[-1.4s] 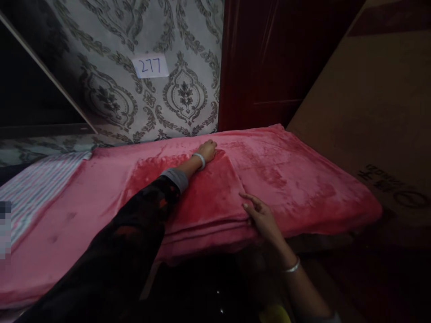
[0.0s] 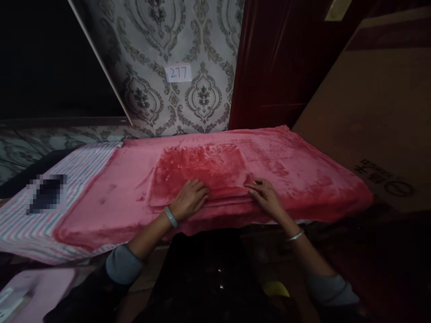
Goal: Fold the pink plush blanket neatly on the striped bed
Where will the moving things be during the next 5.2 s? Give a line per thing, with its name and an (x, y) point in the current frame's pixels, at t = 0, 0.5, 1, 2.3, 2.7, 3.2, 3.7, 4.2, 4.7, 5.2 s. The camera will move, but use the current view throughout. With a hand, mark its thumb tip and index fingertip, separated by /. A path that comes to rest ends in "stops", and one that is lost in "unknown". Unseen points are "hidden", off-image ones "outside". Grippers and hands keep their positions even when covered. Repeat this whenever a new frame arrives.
left hand: (207, 195)/(210, 193) (226, 214)/(232, 196) (195, 191)/(197, 177) (180, 154)/(175, 150) (179, 156)/(174, 153) (178, 155)/(174, 153) (177, 163)/(171, 153) (176, 186)/(174, 174) (209, 212)/(211, 192) (203, 210)/(207, 194)
right hand: (250, 188)/(244, 185) (240, 186)/(237, 176) (223, 174)/(224, 163) (224, 159)/(228, 152) (224, 159)/(228, 152) (224, 159)/(228, 152) (230, 163)/(232, 156) (235, 182)/(236, 172) (213, 206)/(209, 190) (216, 206)/(212, 189)

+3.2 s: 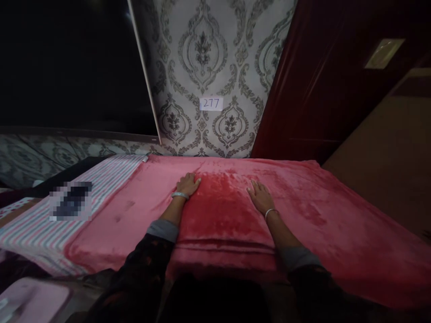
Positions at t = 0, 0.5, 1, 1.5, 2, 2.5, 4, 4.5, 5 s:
left hand: (200, 178)/(195, 174) (200, 188)/(193, 175) (196, 214)/(194, 198) (229, 254)/(233, 229) (223, 250)/(229, 231) (196, 218)/(193, 201) (204, 178)/(199, 171) (229, 217)/(226, 198) (227, 214)/(225, 197)
right hand: (248, 189)/(251, 181) (255, 196)/(257, 187) (262, 221)/(262, 207) (235, 248)/(232, 226) (239, 249)/(236, 227) (253, 226)/(256, 210) (243, 180)/(244, 176) (221, 187)/(218, 180) (228, 184)/(227, 175)

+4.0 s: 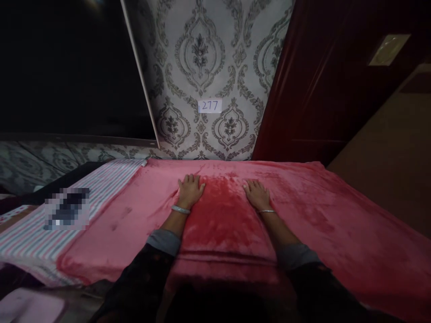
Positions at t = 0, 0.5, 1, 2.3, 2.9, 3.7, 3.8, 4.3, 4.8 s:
left hand: (203, 183)/(198, 176) (229, 224)/(227, 204) (228, 222)/(226, 203) (206, 225)/(207, 208) (205, 199)/(209, 187) (209, 195)/(212, 183) (207, 198)/(209, 186) (196, 215)/(199, 202) (196, 214)/(199, 201)
right hand: (244, 185)/(245, 180) (221, 192)/(218, 184) (229, 189)/(228, 179) (230, 227)/(231, 210) (199, 231)/(198, 212) (203, 230)/(199, 214) (203, 230)/(199, 214) (211, 224)/(210, 207) (257, 227)/(258, 212)

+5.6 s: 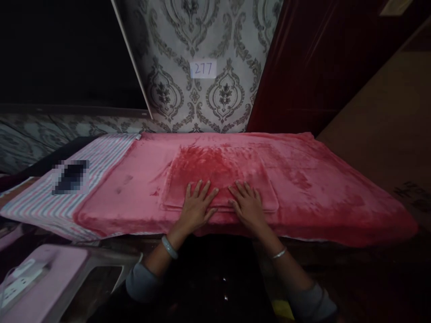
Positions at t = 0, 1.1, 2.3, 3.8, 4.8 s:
left hand: (215, 207)/(217, 189) (218, 210)/(224, 193) (202, 210)/(202, 192) (248, 179)/(254, 171) (251, 164)/(251, 155)
right hand: (230, 196)/(227, 186) (215, 155)/(214, 150) (184, 154)/(183, 150) (234, 196)/(232, 182) (237, 195)/(235, 181)

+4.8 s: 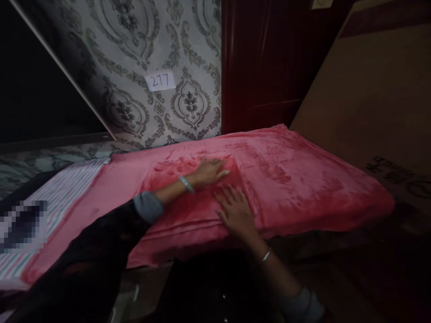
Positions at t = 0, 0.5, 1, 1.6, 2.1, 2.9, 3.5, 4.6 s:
folded pink plush blanket: (195, 192) (195, 192) (195, 192) (193, 193) (169, 176) (189, 194) stops
left hand: (225, 172)/(226, 160) (189, 209)/(189, 191) (164, 211)/(157, 196) (144, 235)/(153, 211) (72, 134)/(75, 125) (177, 170)/(173, 162) (167, 170)/(170, 165) (203, 173)/(207, 165)
right hand: (217, 208)/(213, 193) (221, 208)/(216, 194) (196, 217)/(190, 201) (251, 212)/(238, 194) (264, 109)/(265, 106) (206, 167)/(205, 159) (210, 169)/(207, 161) (202, 210)/(193, 197)

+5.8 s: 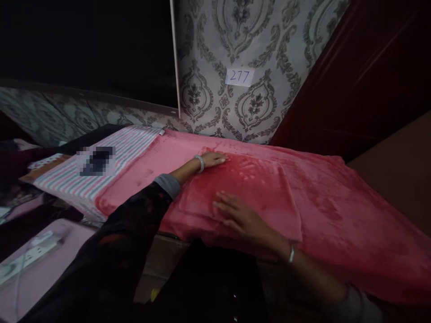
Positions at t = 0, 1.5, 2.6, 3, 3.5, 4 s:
left hand: (223, 161)/(227, 159) (218, 179)/(219, 166) (221, 160)/(224, 153) (216, 161)/(214, 154) stops
right hand: (222, 224)/(211, 205) (271, 192)/(269, 181) (261, 166)/(263, 158) (255, 168)/(257, 162) (229, 163)/(229, 155) (265, 169)/(268, 164)

